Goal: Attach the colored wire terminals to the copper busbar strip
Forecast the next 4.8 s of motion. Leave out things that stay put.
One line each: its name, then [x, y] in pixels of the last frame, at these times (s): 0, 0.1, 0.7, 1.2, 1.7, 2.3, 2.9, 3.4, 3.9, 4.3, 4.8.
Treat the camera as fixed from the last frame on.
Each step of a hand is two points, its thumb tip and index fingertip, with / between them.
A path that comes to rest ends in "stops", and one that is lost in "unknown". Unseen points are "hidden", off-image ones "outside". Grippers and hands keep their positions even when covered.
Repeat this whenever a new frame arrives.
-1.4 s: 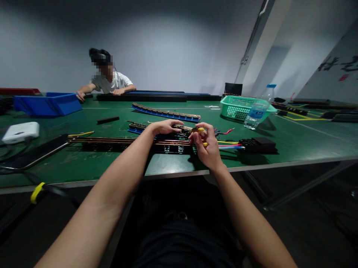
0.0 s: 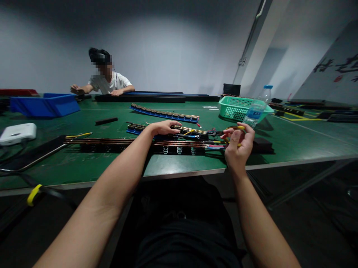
yellow-handled needle-nose pliers: [233, 133] [226, 135] [230, 135] [249, 159] [211, 159] [221, 159] [225, 161] [223, 172] [212, 133] [192, 139] [210, 137]
right hand: [236, 131]/[237, 125] [222, 133]/[225, 128] [228, 135]/[231, 129] [263, 172]/[264, 154] [204, 171]/[197, 162] [213, 161]/[220, 158] [228, 151]/[226, 156] [209, 189]/[219, 164] [222, 133]/[208, 122] [187, 142]/[184, 135] [217, 138]/[207, 129]

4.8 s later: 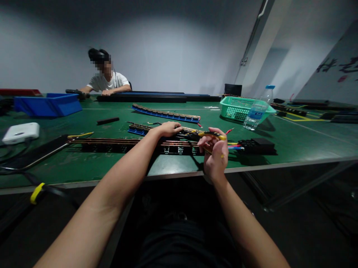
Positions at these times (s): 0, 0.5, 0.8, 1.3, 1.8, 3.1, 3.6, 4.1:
yellow-handled needle-nose pliers: [211, 138] [194, 138] [187, 147] [212, 136] [237, 135] [228, 141] [249, 160] [217, 163]
right hand: [219, 138]/[209, 129] [189, 139]/[187, 132] [180, 152]/[175, 145] [214, 139]/[215, 125] [243, 133]/[238, 124] [222, 147]/[227, 132] [257, 170]/[255, 149] [211, 173]/[208, 158]

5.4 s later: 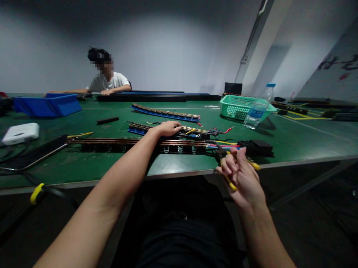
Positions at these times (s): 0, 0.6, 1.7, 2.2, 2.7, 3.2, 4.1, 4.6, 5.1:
yellow-handled needle-nose pliers: [230, 162] [214, 168] [190, 146] [197, 145] [209, 132] [199, 135] [228, 137] [232, 134] [223, 137]
right hand: [239, 146]/[232, 154] [203, 177]/[205, 162] [184, 154]/[182, 147] [193, 159]/[201, 139] [214, 128]/[215, 121] [195, 137]/[195, 132] [226, 138]/[238, 125] [230, 133]/[235, 125] [218, 137]/[220, 131]

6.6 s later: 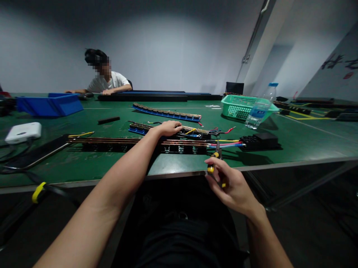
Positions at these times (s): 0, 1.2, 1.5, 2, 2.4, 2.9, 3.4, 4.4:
yellow-handled needle-nose pliers: [216, 161] [222, 165] [222, 181] [204, 135] [187, 144] [206, 133] [190, 142] [223, 136]
right hand: [209, 177]/[205, 162] [206, 172]/[213, 161] [206, 188]/[218, 182] [199, 137]/[205, 124] [185, 151]/[178, 146] [206, 135]/[207, 124] [187, 146]/[182, 142] [218, 137]/[218, 130]

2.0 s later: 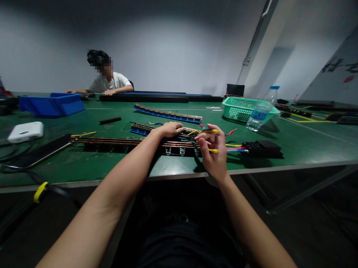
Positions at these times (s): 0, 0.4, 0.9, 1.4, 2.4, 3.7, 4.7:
yellow-handled needle-nose pliers: [206, 136] [189, 145] [208, 134] [192, 144] [225, 138] [229, 162] [229, 160]
right hand: [201, 139]/[207, 126] [187, 153]/[180, 148] [208, 137]/[209, 125] [188, 148]/[184, 143] [219, 139]/[219, 132] [219, 170]/[228, 153] [226, 153]/[228, 156]

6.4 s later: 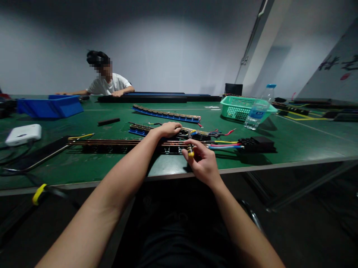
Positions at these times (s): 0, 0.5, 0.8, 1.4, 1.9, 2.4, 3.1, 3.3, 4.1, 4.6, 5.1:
yellow-handled needle-nose pliers: [190, 147] [205, 150] [196, 141] [204, 141] [192, 144] [205, 142] [238, 135] [242, 137] [226, 141] [247, 154] [229, 159]
right hand: [183, 152]/[183, 145] [203, 159]/[202, 146] [196, 144]/[195, 136] [214, 141]/[206, 133] [185, 154]/[182, 147] [202, 149]/[205, 136] [235, 136]/[245, 124] [239, 138]/[251, 125] [221, 141]/[220, 133] [246, 159]/[258, 145] [219, 169]/[233, 149]

